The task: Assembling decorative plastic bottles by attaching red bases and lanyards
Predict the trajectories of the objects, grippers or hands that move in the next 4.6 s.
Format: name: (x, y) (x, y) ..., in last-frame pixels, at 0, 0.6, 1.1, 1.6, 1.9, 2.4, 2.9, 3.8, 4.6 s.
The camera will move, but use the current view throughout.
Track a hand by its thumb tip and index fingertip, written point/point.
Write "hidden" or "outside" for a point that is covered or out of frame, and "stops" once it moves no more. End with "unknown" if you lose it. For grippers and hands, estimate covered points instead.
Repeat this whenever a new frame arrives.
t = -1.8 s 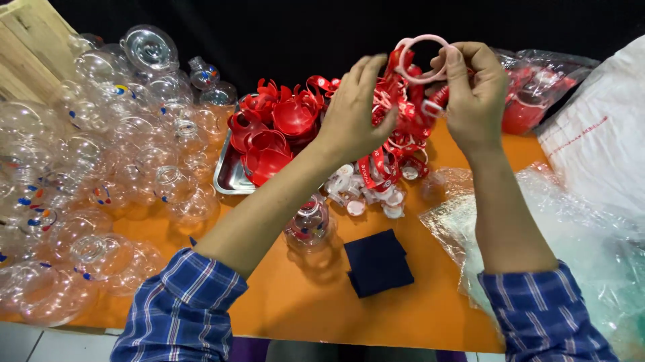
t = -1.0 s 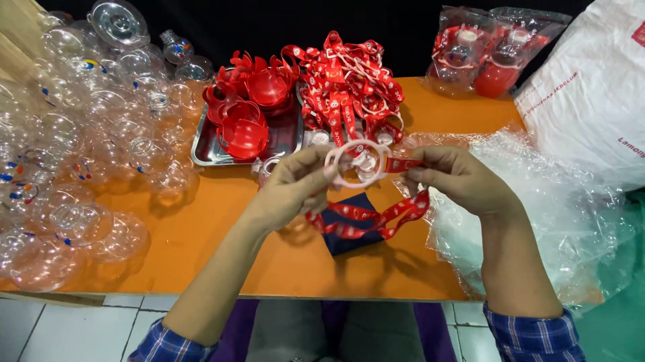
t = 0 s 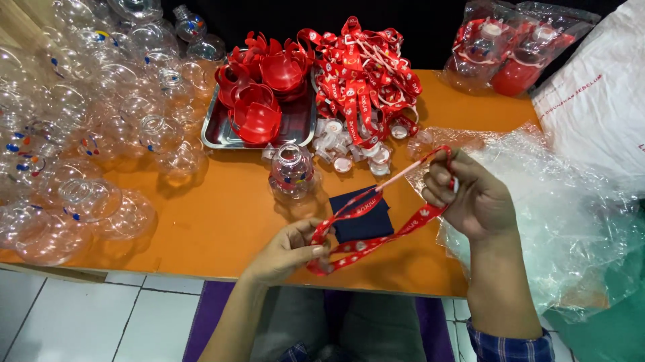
red lanyard with pink ring: (381, 216) (361, 249) (358, 236) (363, 246) (371, 244) (358, 249) (382, 239) (391, 222) (366, 205)
left hand: (324, 253)/(333, 239) (363, 236)/(373, 228) (360, 220)/(364, 221) (368, 235)/(373, 210) (361, 225)/(368, 204) (369, 216)/(361, 157) (377, 241)/(370, 184) (358, 222)/(358, 211) (275, 188)/(283, 182)
right hand: (459, 164)/(448, 157) (363, 222)/(346, 210) (367, 234)/(368, 206) (383, 228)/(368, 210) (409, 213)/(397, 195) (367, 226)/(358, 189) (380, 205)/(384, 178) (432, 179)/(432, 156) (473, 175)/(465, 161)

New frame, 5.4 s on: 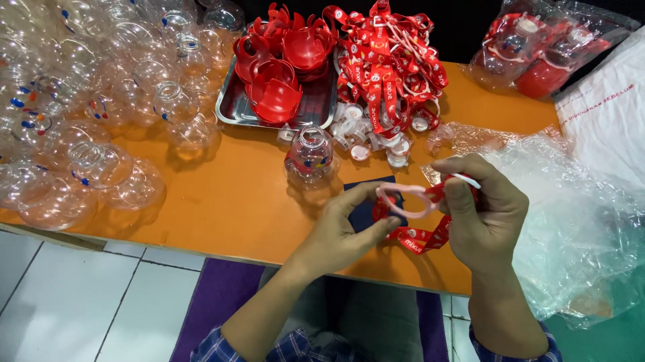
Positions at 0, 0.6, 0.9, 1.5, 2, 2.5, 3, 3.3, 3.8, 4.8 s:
red lanyard with pink ring: (415, 216) (356, 222) (331, 215) (322, 200) (323, 201) (326, 205) (330, 207) stops
left hand: (396, 221)/(397, 189) (344, 203)/(348, 202) (315, 177)/(309, 179) (298, 146)/(299, 129) (292, 138)/(295, 137) (288, 140)/(286, 149) (287, 142)/(285, 149) (288, 143)/(285, 148) (292, 155)/(290, 158) (298, 161)/(297, 168)
right hand: (453, 179)/(440, 167) (375, 190)/(369, 178) (338, 175)/(339, 181) (322, 138)/(329, 144) (324, 129)/(326, 140) (330, 129)/(331, 144) (335, 136)/(336, 149) (337, 143)/(336, 152) (338, 149)/(341, 161) (341, 152)/(344, 166)

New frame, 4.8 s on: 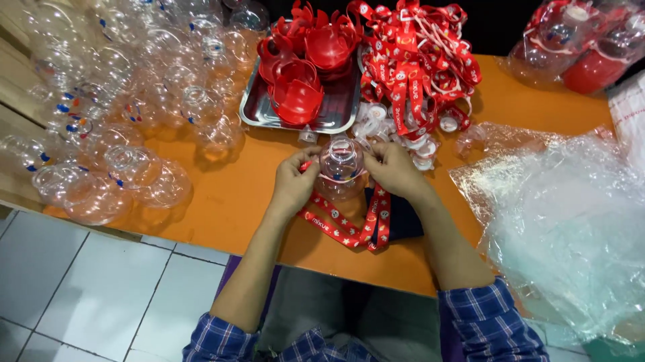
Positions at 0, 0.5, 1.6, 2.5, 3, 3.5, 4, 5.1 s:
red lanyard with pink ring: (353, 216) (354, 215) (351, 215) (341, 211) (337, 212) (342, 212) (350, 219) (352, 220)
clear snowman-shaped plastic bottle: (342, 169) (348, 164) (333, 156) (339, 164) (340, 163) (334, 159) (330, 163) (333, 171)
left hand: (319, 164)/(318, 171) (322, 160)/(314, 146) (352, 174)/(340, 138) (331, 188)/(326, 163) (325, 175)/(321, 185) (324, 186)/(317, 142) (356, 193)/(330, 145) (354, 202)/(332, 158)
right hand: (364, 155)/(367, 169) (365, 157)/(362, 172) (372, 160)/(368, 166) (330, 195)/(342, 139) (323, 193)/(339, 144) (342, 198)/(353, 142) (357, 182)/(354, 183) (358, 184)/(355, 176)

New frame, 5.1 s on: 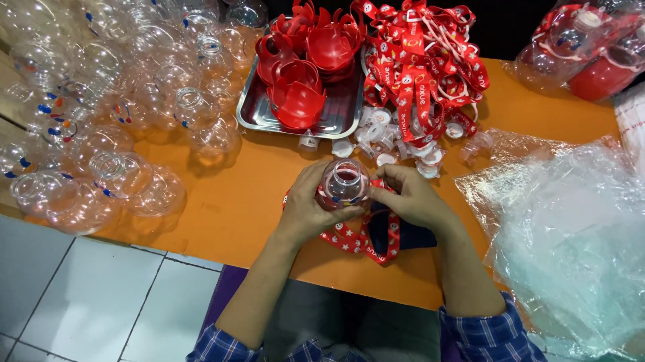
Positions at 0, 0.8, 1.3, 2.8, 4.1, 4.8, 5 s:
red lanyard with pink ring: (358, 233) (364, 234) (367, 230) (372, 196) (380, 212) (380, 216) (379, 218)
clear snowman-shaped plastic bottle: (345, 187) (348, 191) (350, 195) (426, 160) (350, 174) (354, 168) (351, 164)
left hand: (361, 214)/(339, 167) (356, 215)/(332, 173) (326, 190)/(320, 204) (327, 235)/(326, 203) (368, 193)/(360, 145) (372, 188)/(360, 138) (367, 179)/(354, 135)
right hand: (364, 195)/(361, 187) (376, 185)/(385, 193) (389, 187)/(398, 193) (410, 174)/(432, 133) (388, 173)/(390, 160) (415, 169)/(440, 137) (416, 167)/(439, 140)

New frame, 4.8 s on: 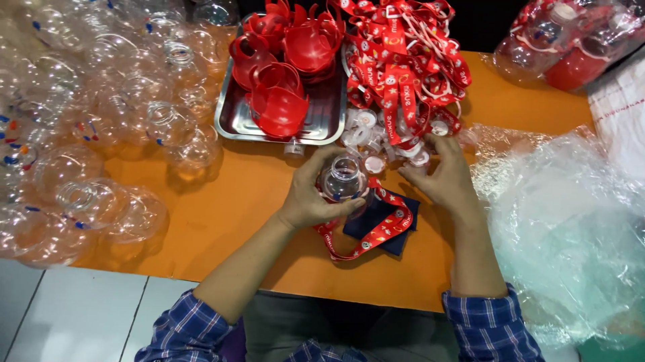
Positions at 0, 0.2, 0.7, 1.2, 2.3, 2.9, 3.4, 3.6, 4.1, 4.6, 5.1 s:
red lanyard with pink ring: (373, 229) (372, 230) (373, 229) (372, 233) (364, 237) (362, 239) (366, 235) stops
clear snowman-shaped plastic bottle: (344, 181) (340, 177) (335, 175) (343, 183) (349, 190) (349, 191) (350, 191) (349, 191) (351, 194) (350, 197) (354, 194)
small pinkish-white bottle cap: (374, 164) (374, 164) (374, 164) (374, 164) (359, 172) (361, 171) (357, 173) (357, 172) (360, 171) (356, 183) (356, 179)
left hand: (363, 200)/(347, 150) (357, 191)/(341, 147) (348, 182)/(333, 144) (357, 200)/(347, 153) (367, 207)/(356, 155) (369, 210)/(356, 158) (367, 211)/(352, 159) (367, 211)/(354, 158) (367, 211)/(353, 158) (376, 218)/(361, 166) (375, 215)/(360, 162)
right hand: (402, 173)/(425, 139) (403, 170)/(424, 142) (419, 154)/(425, 146) (379, 176)/(379, 164) (356, 184)/(340, 159) (344, 202)/(357, 149) (354, 187)/(350, 158) (353, 189)/(363, 145) (334, 180)/(357, 142) (336, 163)/(348, 138) (348, 170)/(341, 151)

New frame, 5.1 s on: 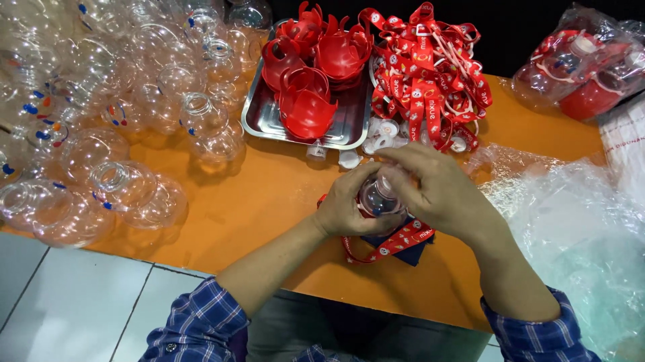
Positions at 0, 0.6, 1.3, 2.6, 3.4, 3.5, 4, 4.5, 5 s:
small pinkish-white bottle cap: (389, 183) (419, 168) (407, 182) hidden hidden hidden hidden hidden hidden
small clear and white bottle cap: hidden hidden (436, 170) (439, 152) (391, 180) stops
right hand: (382, 174)/(375, 155) (422, 143)/(409, 150) (413, 160)/(421, 155) (442, 168)/(452, 152) (390, 193)/(380, 155) (388, 194)/(378, 162) (384, 198)/(397, 171) (381, 221)/(389, 145) (373, 183)/(400, 170)

